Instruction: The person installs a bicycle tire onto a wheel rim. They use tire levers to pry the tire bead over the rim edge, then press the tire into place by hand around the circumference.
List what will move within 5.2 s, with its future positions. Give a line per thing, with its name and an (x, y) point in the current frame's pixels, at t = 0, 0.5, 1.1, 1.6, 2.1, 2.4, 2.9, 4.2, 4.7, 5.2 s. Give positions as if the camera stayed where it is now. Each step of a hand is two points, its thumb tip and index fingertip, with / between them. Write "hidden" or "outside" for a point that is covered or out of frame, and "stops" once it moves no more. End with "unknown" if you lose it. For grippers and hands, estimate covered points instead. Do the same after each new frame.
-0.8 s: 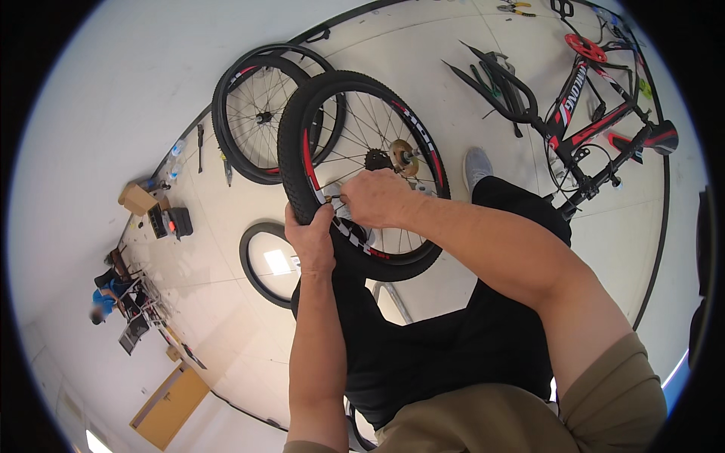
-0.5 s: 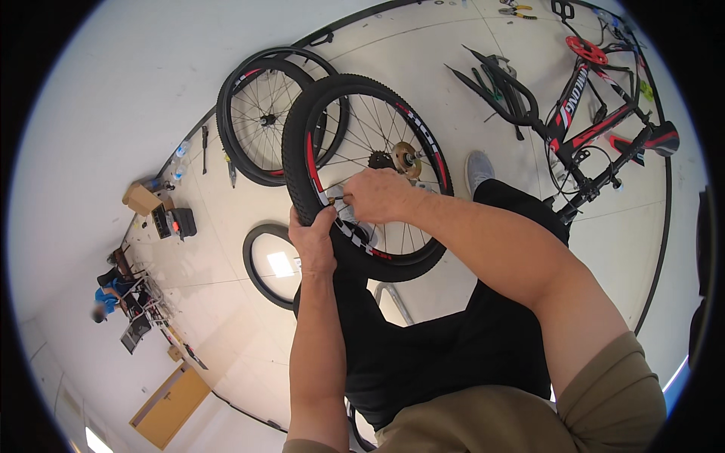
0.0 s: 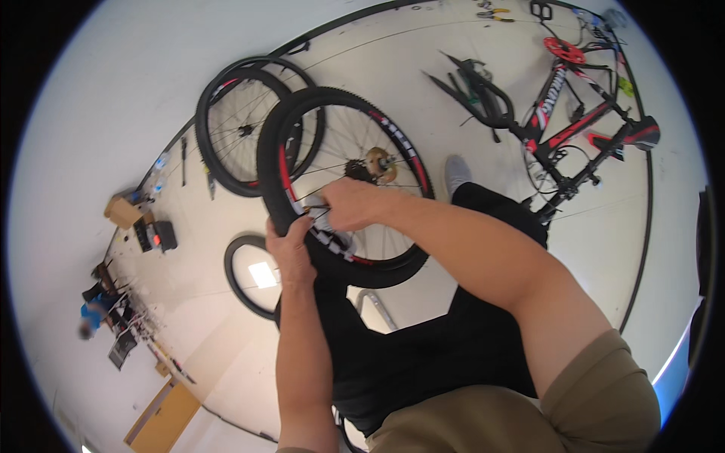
left hand: (306, 216)/(294, 207) (304, 211)/(295, 202) (284, 202)/(289, 196) (279, 199)/(289, 195) (272, 203)/(291, 199) (272, 202)/(293, 200) (280, 204)/(284, 200) (295, 225)/(278, 214) (289, 222)/(279, 214) (287, 221)/(278, 213)
right hand: (341, 212)/(336, 210) (344, 207)/(329, 203) (353, 201)/(332, 195) (339, 203)/(341, 202) (334, 210)/(344, 209) (334, 205)/(344, 206) (327, 206)/(336, 207) (318, 220)/(334, 219) (313, 223)/(325, 227) (321, 217)/(332, 214)

